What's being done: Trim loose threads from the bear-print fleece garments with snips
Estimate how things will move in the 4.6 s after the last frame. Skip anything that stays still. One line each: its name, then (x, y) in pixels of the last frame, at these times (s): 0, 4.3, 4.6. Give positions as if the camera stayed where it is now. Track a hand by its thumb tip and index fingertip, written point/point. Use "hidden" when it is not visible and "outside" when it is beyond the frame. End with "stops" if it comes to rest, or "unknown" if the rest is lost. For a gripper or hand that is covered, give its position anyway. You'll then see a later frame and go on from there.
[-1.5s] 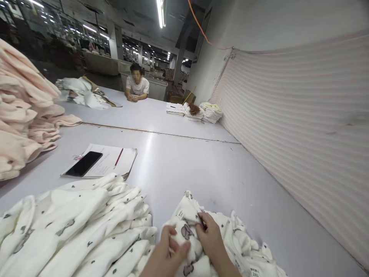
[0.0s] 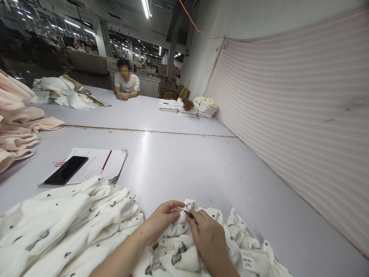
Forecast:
black thread snips: (191, 217) hidden (79, 180)
right hand: (193, 217)/(189, 212) (104, 159)/(108, 157) (99, 160)/(104, 162)

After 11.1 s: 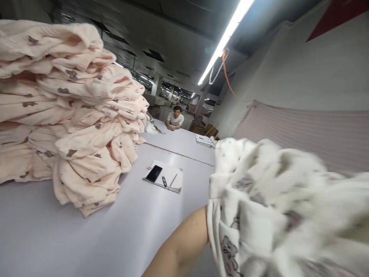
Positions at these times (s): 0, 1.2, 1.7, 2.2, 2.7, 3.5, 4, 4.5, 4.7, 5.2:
black thread snips: (164, 182) (161, 161) hidden hidden (191, 226) outside hidden hidden hidden hidden
red pencil: (174, 180) (158, 176) (138, 167) stops
clipped paper pad with black phone: (164, 177) (149, 169) (140, 171) stops
stack of white bear-print garments: hidden (199, 189) (199, 189) outside outside outside outside outside stops

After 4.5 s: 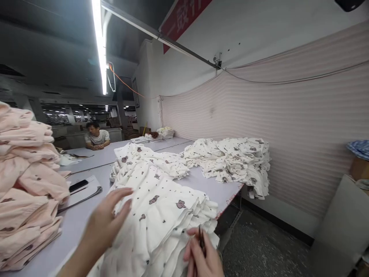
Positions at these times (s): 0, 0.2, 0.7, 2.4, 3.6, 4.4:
black thread snips: (202, 241) (219, 211) (201, 206) (188, 200) (194, 203) (194, 205)
white bear-print fleece garment: (152, 212) (159, 200) (165, 198) (160, 197) stops
left hand: (131, 202)/(134, 194) (200, 194)/(204, 191) (185, 199)/(184, 204) (182, 195)/(181, 197) (183, 196)/(182, 198) (186, 200)/(186, 195)
right hand: (192, 237)/(184, 235) (211, 206)/(208, 205) (199, 205)/(197, 197) (186, 201)/(181, 197) (187, 202)/(184, 199) (190, 205)/(186, 202)

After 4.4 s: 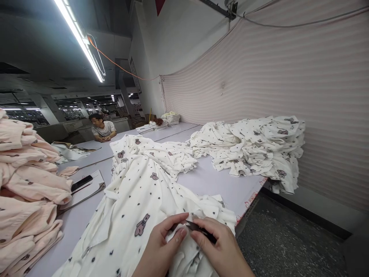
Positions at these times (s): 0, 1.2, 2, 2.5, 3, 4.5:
black thread snips: (200, 230) (228, 216) (217, 220) (204, 241) (192, 246) (185, 237)
white bear-print fleece garment: (150, 215) (161, 213) (163, 210) (152, 216) (149, 215) (146, 217)
left hand: (186, 226)/(187, 213) (169, 187)/(169, 181) (170, 254)/(170, 236) (157, 244)/(168, 239) (163, 237)/(170, 235) (167, 229)/(170, 233)
right hand: (192, 231)/(189, 223) (216, 216)/(216, 220) (208, 214)/(208, 218) (197, 240)/(194, 229) (178, 251)/(179, 229) (178, 233)/(173, 230)

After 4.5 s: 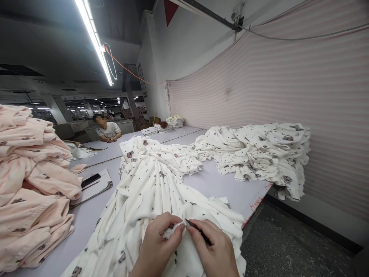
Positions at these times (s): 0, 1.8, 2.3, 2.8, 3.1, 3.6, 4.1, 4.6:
black thread snips: (198, 231) (224, 227) (211, 229) (201, 260) (200, 260) (187, 267) (187, 249) (183, 235)
white bear-print fleece garment: (161, 211) hidden (177, 209) (162, 229) (160, 225) (157, 228) (154, 225) (149, 218)
right hand: (192, 227)/(187, 224) (216, 225)/(220, 232) (200, 222)/(192, 223) (194, 271)/(190, 249) (188, 265)/(190, 261) (179, 268)/(172, 262) (185, 252)/(179, 242) (173, 225)/(170, 231)

